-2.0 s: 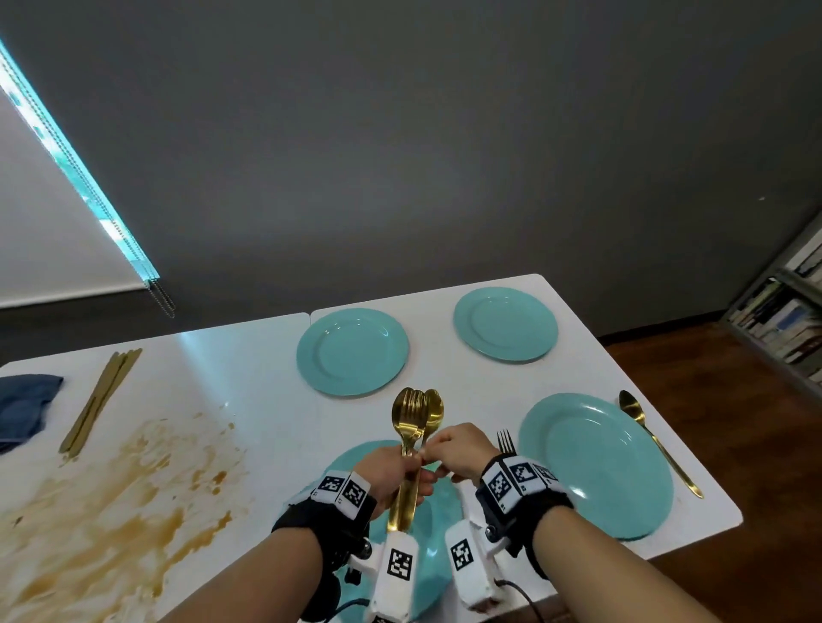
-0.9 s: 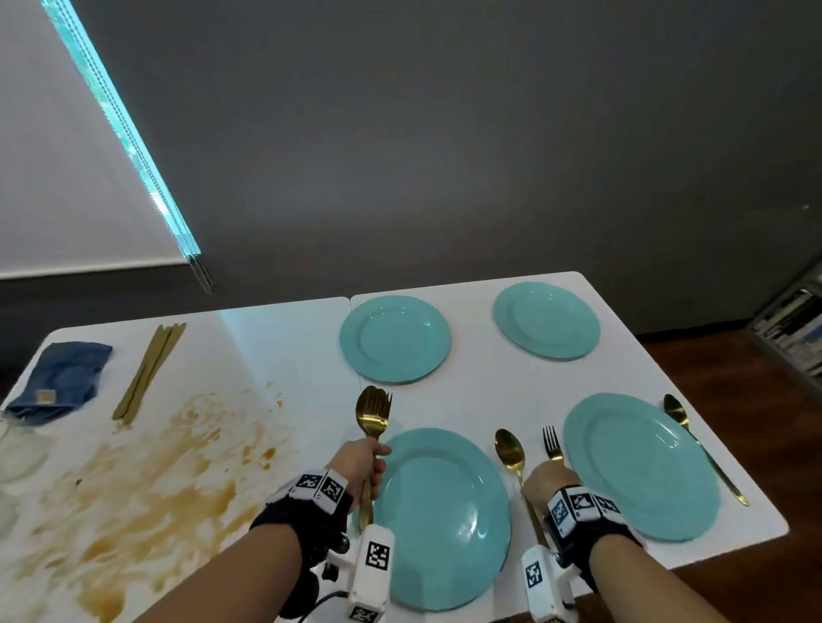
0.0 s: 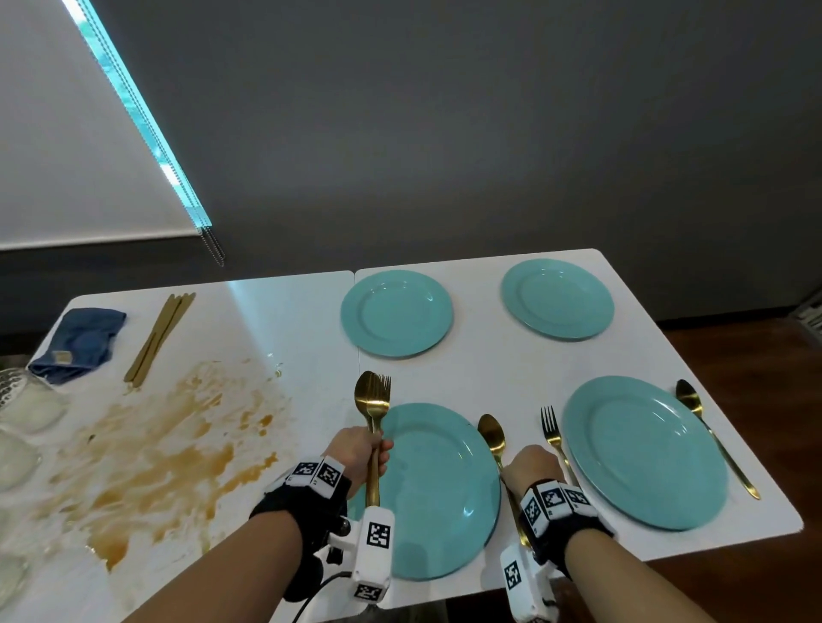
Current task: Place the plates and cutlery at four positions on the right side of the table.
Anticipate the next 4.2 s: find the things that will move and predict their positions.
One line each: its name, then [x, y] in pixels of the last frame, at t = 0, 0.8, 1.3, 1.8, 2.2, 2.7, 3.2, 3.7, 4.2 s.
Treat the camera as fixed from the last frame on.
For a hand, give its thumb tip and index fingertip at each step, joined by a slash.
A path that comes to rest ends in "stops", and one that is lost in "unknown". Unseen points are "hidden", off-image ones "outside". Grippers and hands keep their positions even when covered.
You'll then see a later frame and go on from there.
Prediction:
bunch of gold spoons and forks: [372, 434] [328, 454] [297, 484] [257, 478] [246, 480] [244, 481] [252, 479] [309, 446] [419, 372]
gold fork: hidden [324, 451] [289, 482] [317, 509] [311, 508] [310, 506] [311, 508] [316, 526] hidden
left hand: [374, 436]/[385, 437] [336, 465]/[338, 462] [301, 498]/[306, 485] [262, 491]/[261, 473] [249, 489]/[250, 474] [248, 492]/[250, 475] [256, 491]/[258, 476] [312, 458]/[320, 455] [418, 377]/[424, 375]
right hand: [516, 467]/[519, 478] [346, 454]/[354, 465] [303, 485]/[303, 493] [326, 500]/[335, 504] [334, 499]/[338, 503] [337, 497]/[338, 496] [336, 499]/[337, 498] [312, 452]/[311, 451] [433, 380]/[418, 383]

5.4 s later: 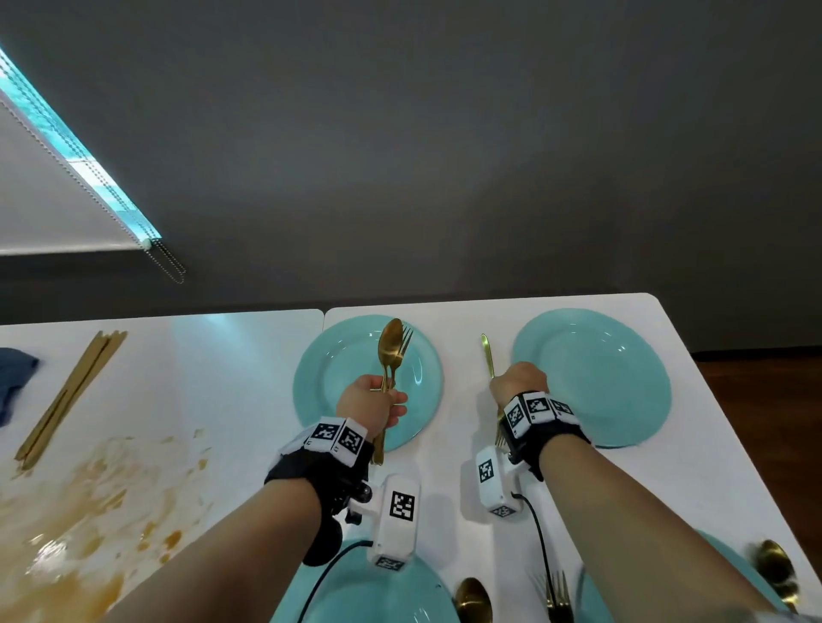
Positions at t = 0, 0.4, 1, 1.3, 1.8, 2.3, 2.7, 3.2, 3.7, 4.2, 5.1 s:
bunch of gold spoons and forks: [387, 385] [385, 376] [378, 381] [392, 390] [417, 418] [408, 491] [392, 514] [416, 434] [502, 374] [526, 368] [509, 368]
gold fork: [493, 383] [493, 364] [499, 356] stops
gold spoon: hidden hidden hidden hidden hidden hidden [449, 511] [596, 430] [691, 396] [678, 381] [658, 362]
left hand: [390, 392]/[390, 383] [389, 382]/[389, 374] [385, 384]/[383, 378] [401, 397]/[397, 390] [419, 431]/[408, 408] [402, 493]/[415, 476] [367, 537]/[382, 478] [393, 440]/[408, 429] [501, 384]/[499, 374] [523, 380]/[524, 372] [506, 377]/[506, 370]
right hand: [503, 385]/[507, 392] [500, 367]/[501, 372] [505, 358]/[502, 364] [437, 351]/[430, 345] [422, 409]/[410, 405] [420, 478]/[415, 478] [442, 504]/[444, 485] [624, 447]/[607, 440] [699, 398]/[708, 408] [680, 384]/[696, 393] [662, 363]/[683, 370]

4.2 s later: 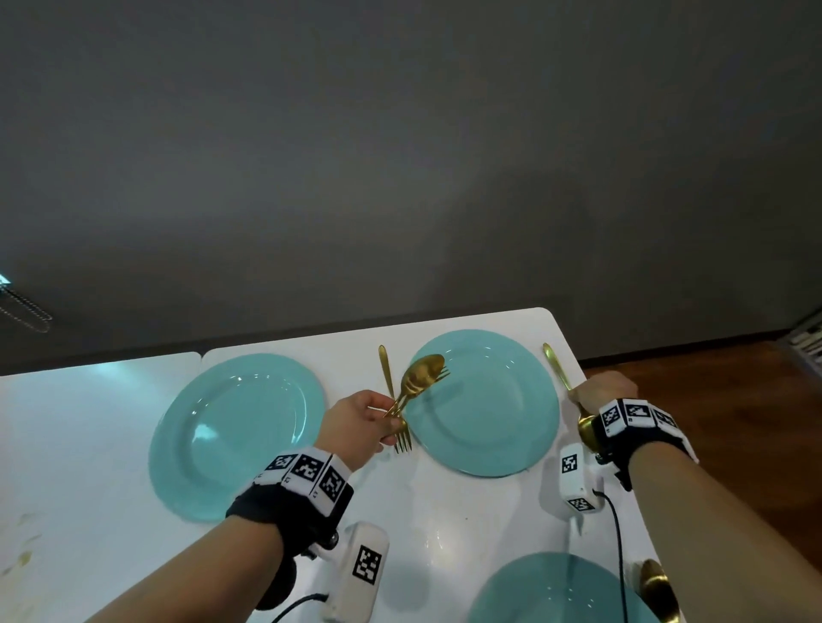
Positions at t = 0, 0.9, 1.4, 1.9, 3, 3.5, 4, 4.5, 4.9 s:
bunch of gold spoons and forks: [399, 403] [385, 403] [388, 419] [355, 503] outside hidden hidden hidden hidden
gold spoon: [573, 394] [555, 377] stops
gold spoon: hidden hidden hidden hidden hidden [313, 459] [341, 418] [341, 407] [341, 408]
gold fork: hidden hidden hidden hidden hidden [116, 479] [124, 445] [135, 447] [137, 451]
left hand: [398, 416]/[396, 408] [384, 414]/[381, 407] [381, 438]/[379, 427] [353, 511]/[358, 478] outside/[90, 601] [95, 499]/[108, 476] [118, 457]/[123, 444] [128, 455]/[133, 444] [133, 460]/[136, 448]
right hand: [571, 399]/[586, 407] [554, 378]/[575, 384] [547, 353]/[548, 361] [351, 495]/[344, 492] outside [300, 456]/[318, 454] [340, 430]/[343, 435] [341, 406]/[347, 417] [343, 406]/[347, 418]

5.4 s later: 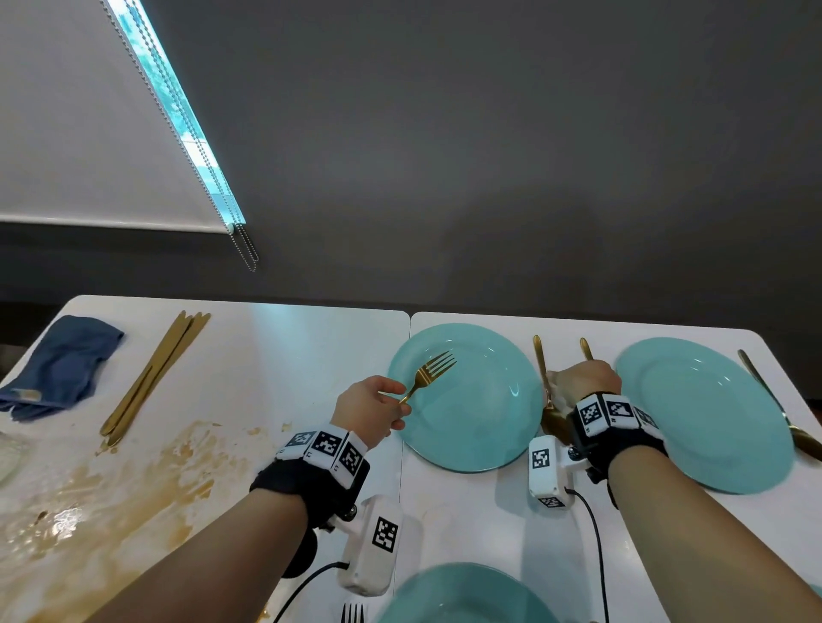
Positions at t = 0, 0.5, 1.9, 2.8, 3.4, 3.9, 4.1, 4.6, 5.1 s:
gold fork: [408, 394] [421, 454] [375, 400] [384, 368] [390, 367] [386, 357] [383, 365] stops
bunch of gold knives: [154, 376] [154, 376] [154, 376] [154, 376] [154, 376] [161, 371] [165, 373] [172, 374] [176, 371]
left hand: [403, 402]/[404, 390] [413, 470]/[401, 421] [219, 396]/[218, 380] [228, 385]/[231, 377] [225, 392]/[228, 384] [166, 389]/[154, 377] [142, 400]/[129, 387] [153, 395]/[140, 396] [151, 388]/[148, 384]
right hand: [550, 373]/[569, 396] [424, 445]/[414, 427] [367, 401]/[370, 407] [375, 370]/[379, 374] [382, 367]/[381, 371] [376, 365]/[377, 371] [349, 363]/[352, 365] [325, 374]/[322, 379] [318, 380]/[323, 377]

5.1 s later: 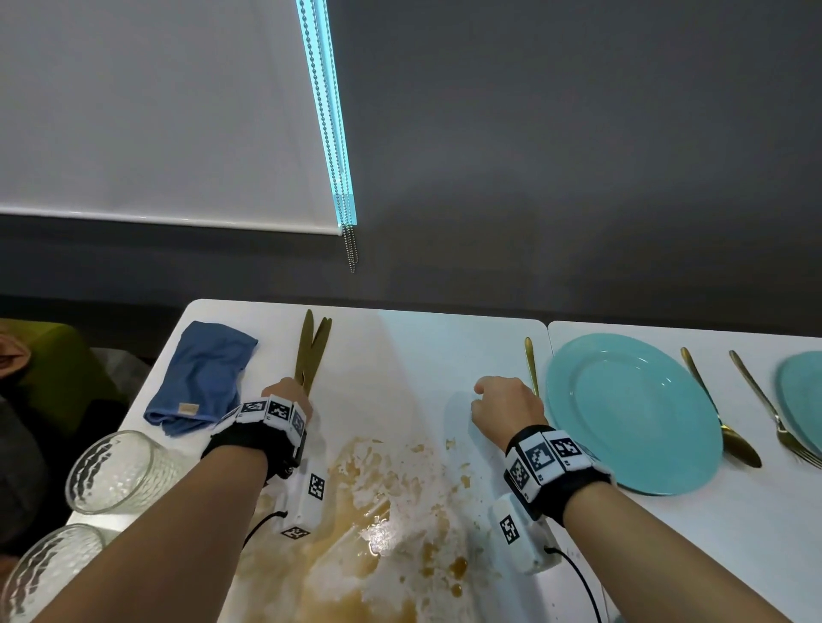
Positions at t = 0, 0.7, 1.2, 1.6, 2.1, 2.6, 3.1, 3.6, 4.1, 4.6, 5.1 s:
bunch of gold knives: [303, 380] [421, 444] [604, 574] outside [784, 578] outside [804, 612] [808, 611] [799, 607] outside outside
left hand: [297, 400]/[287, 395] [423, 460]/[423, 466] [593, 606]/[590, 581] outside [765, 598]/[807, 622] outside outside outside outside outside outside
right hand: [486, 396]/[481, 391] [479, 432]/[459, 406] [638, 613]/outside outside outside outside outside outside outside outside outside

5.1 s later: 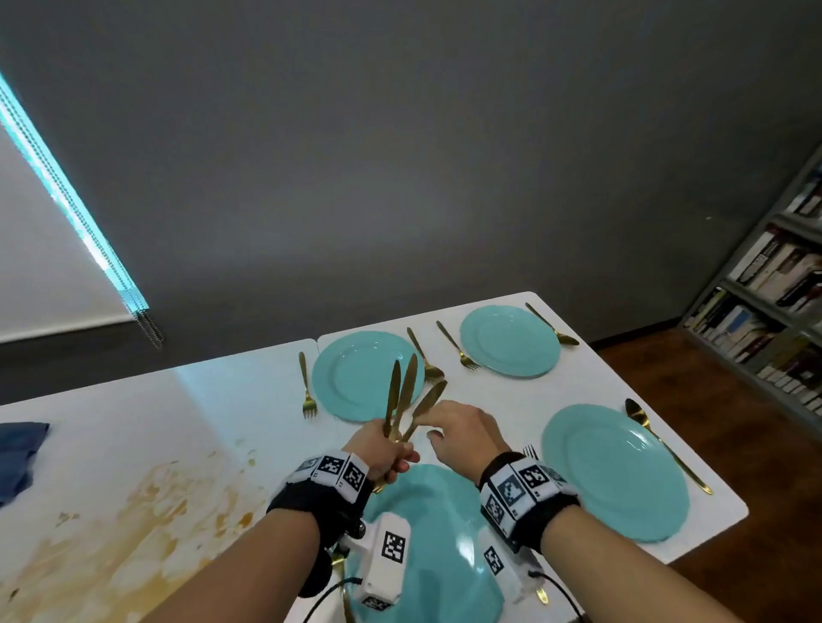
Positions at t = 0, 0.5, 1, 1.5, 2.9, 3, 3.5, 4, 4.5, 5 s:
bunch of gold knives: [396, 421] [371, 412] [344, 347] [346, 339] [356, 347] [358, 350] [353, 399] [268, 428] [188, 403] [172, 410]
gold knife: [416, 421] [392, 410] [443, 363] [451, 351] stops
gold knife: hidden hidden hidden hidden hidden hidden [364, 410] [318, 452] [298, 404] [288, 399]
left hand: [404, 443]/[409, 443] [388, 423]/[392, 432] [355, 348]/[355, 353] [348, 339]/[355, 345] [354, 348]/[363, 354] [357, 352]/[365, 358] [356, 399]/[362, 413] [275, 423]/[282, 439] [191, 412]/[200, 414] [172, 421]/[183, 422]
right hand: [431, 424]/[412, 412] [385, 432]/[387, 441] [448, 361]/[445, 367] [452, 346]/[455, 348] [427, 329]/[430, 332] [409, 323]/[404, 322] [365, 401]/[352, 402] [320, 442]/[316, 448] [298, 404]/[309, 407] [288, 394]/[289, 397]

